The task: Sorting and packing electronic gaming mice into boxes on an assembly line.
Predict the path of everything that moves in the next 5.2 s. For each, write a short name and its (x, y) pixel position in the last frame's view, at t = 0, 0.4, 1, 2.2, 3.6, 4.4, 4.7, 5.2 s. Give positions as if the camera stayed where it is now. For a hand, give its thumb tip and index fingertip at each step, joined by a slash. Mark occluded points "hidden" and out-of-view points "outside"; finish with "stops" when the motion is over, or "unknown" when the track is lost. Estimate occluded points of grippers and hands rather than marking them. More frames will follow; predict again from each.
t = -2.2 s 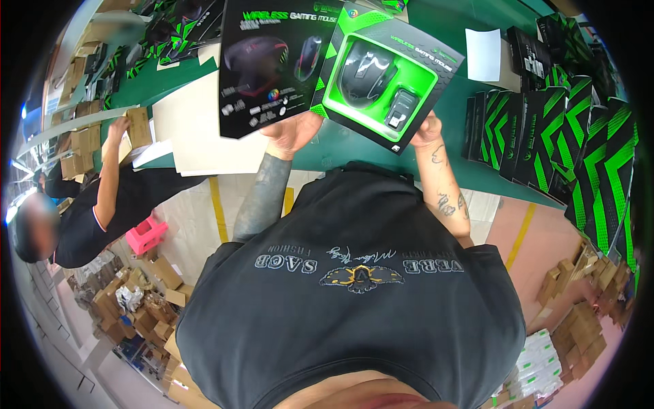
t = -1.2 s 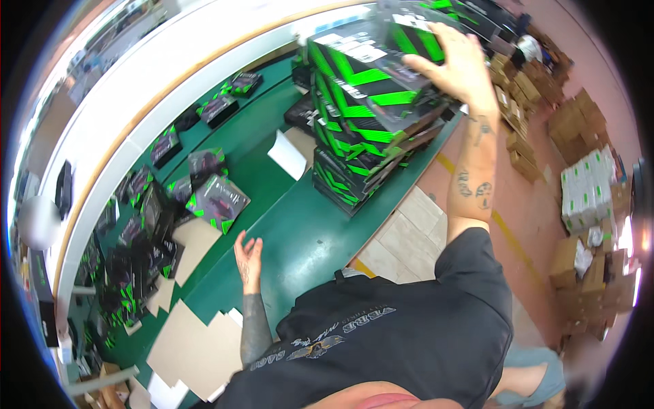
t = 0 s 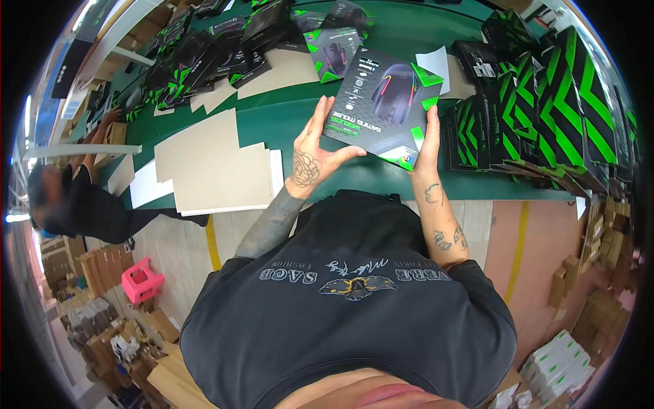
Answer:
black and green gaming mouse box: (383, 107) (375, 110) (313, 41) stops
black and green gaming mouse box: hidden hidden hidden (365, 142) (334, 77) (339, 68) (339, 68) (358, 33)
left hand: (366, 156)/(324, 94) (433, 189)/(446, 148) (336, 128)/(323, 102) (344, 130)/(334, 103) (308, 108)/(314, 98) (314, 123)/(305, 114) (312, 129)/(303, 120) (353, 83)/(340, 65)
right hand: (436, 106)/(414, 97) (421, 114)/(394, 103) (393, 39)/(397, 43) (396, 128)/(386, 123) (397, 137)/(398, 131) (390, 153)/(411, 139) (384, 157)/(405, 143) (374, 69)/(390, 58)

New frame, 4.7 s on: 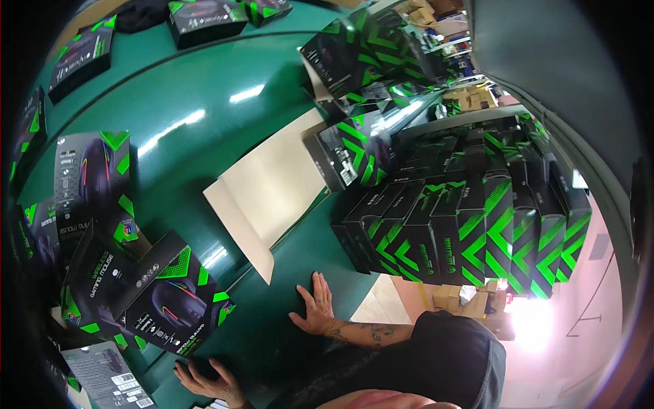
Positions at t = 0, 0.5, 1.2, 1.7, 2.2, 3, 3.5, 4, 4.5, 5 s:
black and green gaming mouse box: (176, 297) (146, 184) (117, 302) stops
black and green gaming mouse box: (339, 56) (339, 56) (334, 56) (304, 106) (240, 205) (284, 173) (201, 138) (197, 128) hidden hidden
black and green gaming mouse box: hidden hidden hidden hidden hidden (370, 160) (370, 160) (326, 158) (303, 221) (278, 232)
left hand: (207, 360)/(187, 358) (206, 288)/(163, 271) (218, 239)/(197, 224) (206, 245)/(218, 226) (174, 229)/(169, 191) (167, 257)/(199, 183) (203, 206)/(198, 180) (238, 185)/(237, 171) (245, 214)/(236, 182) (186, 281)/(166, 252)
right hand: (291, 313)/(301, 284) (209, 234)/(219, 195) (336, 73)/(356, 48) (353, 140)/(336, 125) (314, 147)/(276, 154) (328, 189)/(295, 160) (294, 174)/(296, 159) (305, 193)/(316, 168) (366, 195)/(328, 171) (330, 217)/(287, 203)

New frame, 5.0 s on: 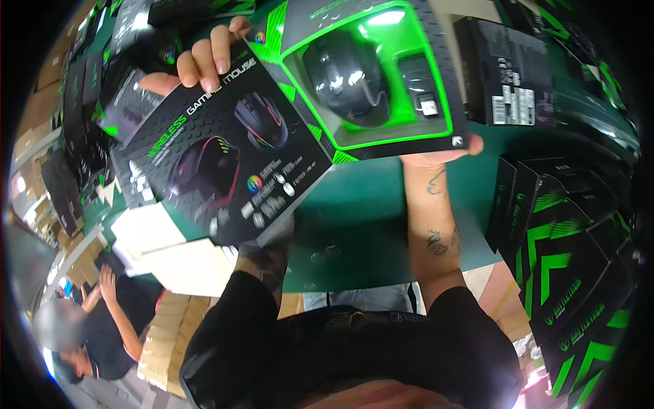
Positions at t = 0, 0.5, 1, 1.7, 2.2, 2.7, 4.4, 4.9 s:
black and green gaming mouse box: (368, 77) (390, 85) outside hidden hidden hidden hidden hidden
black and green gaming mouse box: (506, 74) (506, 74) (506, 76) (448, 36) (403, 103) (377, 102) hidden hidden
black and green gaming mouse box: hidden hidden hidden hidden hidden hidden outside (338, 154)
left hand: (196, 89)/(208, 56) (211, 254)/(191, 164) (124, 58)/(142, 33) (290, 2)/outside (325, 53)/outside (241, 22)/(267, 22) (197, 104)/(159, 84) (294, 193)/(266, 123)
right hand: (480, 136)/(427, 73) (490, 119)/(429, 64) (491, 80)/(509, 78) (576, 134)/(555, 73) (503, 43)/(454, 31) (490, 64)/(442, 48) (518, 56)/(504, 15) (451, 106)/(410, 100)

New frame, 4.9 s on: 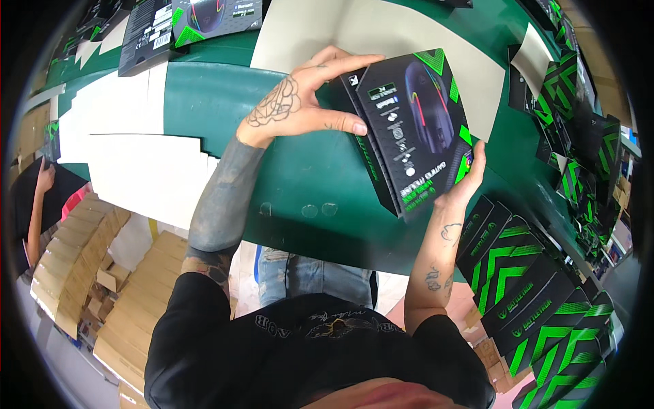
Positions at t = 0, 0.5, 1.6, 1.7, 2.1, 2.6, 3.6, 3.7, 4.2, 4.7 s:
black and green gaming mouse box: (409, 128) (383, 136) (407, 66) stops
black and green gaming mouse box: hidden hidden (564, 86) (553, 92) (449, 139) (399, 151) (387, 35) stops
black and green gaming mouse box: hidden hidden hidden hidden (560, 96) (551, 96) (531, 98) (541, 129) (406, 179) (400, 182)
left hand: (362, 135)/(380, 65) (455, 31)/(452, 20) (361, 78)/(359, 60) (372, 73)/(371, 51) (393, 112)/(415, 32) (344, 42)/(383, 52) (335, 57)/(320, 27) (354, 66)/(346, 27) (335, 124)/(375, 76) (319, 111)/(362, 60)
right hand: (486, 144)/(455, 125) (479, 146)/(445, 121) (527, 101)/(558, 99) (530, 133)/(560, 134) (518, 138)/(492, 121) (507, 154)/(460, 119) (486, 119)/(531, 112) (526, 174)/(554, 164) (485, 138)/(452, 124) (482, 135)/(455, 123)

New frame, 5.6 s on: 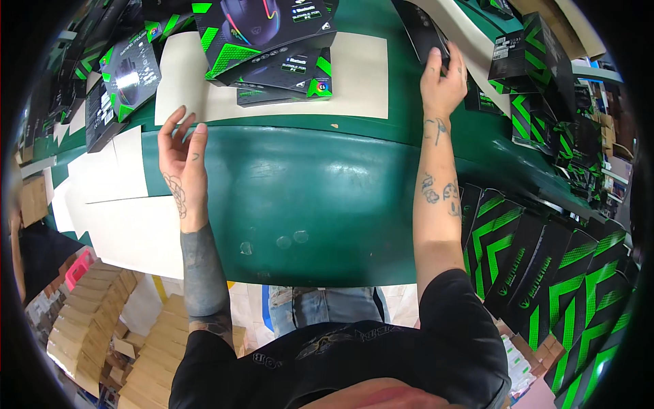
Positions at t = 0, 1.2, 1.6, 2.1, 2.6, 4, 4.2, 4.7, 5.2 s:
black and green gaming mouse box: (424, 33) (407, 152) (366, 155) (188, 3) (145, 15) stops
black and green gaming mouse box: hidden hidden hidden (542, 59) (392, 138) (352, 73) (339, 38) stops
black and green gaming mouse box: hidden hidden hidden hidden (465, 15) (465, 15) outside (414, 10) (357, 167)
left hand: (202, 126)/(181, 108) (259, 168)/(313, 116) (236, 190)/(259, 135) (138, 114)/(144, 83) (282, 101)/(304, 56) (288, 108)/(279, 88) (316, 149)/(289, 119) (313, 131)/(291, 98) (300, 151)/(297, 101)
right hand: (433, 51)/(447, 44) (475, 174)/(437, 133) (423, 146)/(414, 110) (511, 56)/(549, 56) (461, 134)/(433, 117) (460, 71)/(438, 69) (441, 13)/(448, 24) (455, 60)/(435, 48) (410, 122)/(368, 124)

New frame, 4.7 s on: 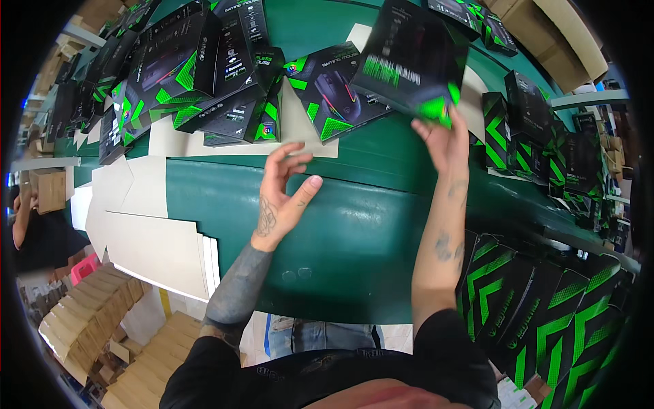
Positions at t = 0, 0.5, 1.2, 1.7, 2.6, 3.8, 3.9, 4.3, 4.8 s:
black and green gaming mouse box: (414, 59) (354, 211) (358, 184) (352, 179) (287, 87) (287, 87) (287, 87) (287, 87) hidden
black and green gaming mouse box: (458, 128) (458, 128) (458, 128) (458, 128) (458, 128) (378, 189) (385, 191) (348, 170) (274, 123)
left hand: (316, 176)/(300, 145) (303, 193)/(306, 147) (340, 214)/(304, 171) (367, 246)/(373, 205) (344, 238)/(338, 200) (355, 243)/(321, 183) (360, 248)/(319, 185) (414, 266)/(428, 228) (244, 190)/(165, 194)
right hand: (455, 106)/(437, 95) (409, 169)/(372, 170) (419, 181)/(391, 166) (418, 187)/(391, 173) (387, 112)/(409, 103) (434, 190)/(422, 173) (437, 193)/(424, 177) (424, 190)/(418, 181) (343, 104)/(359, 79)

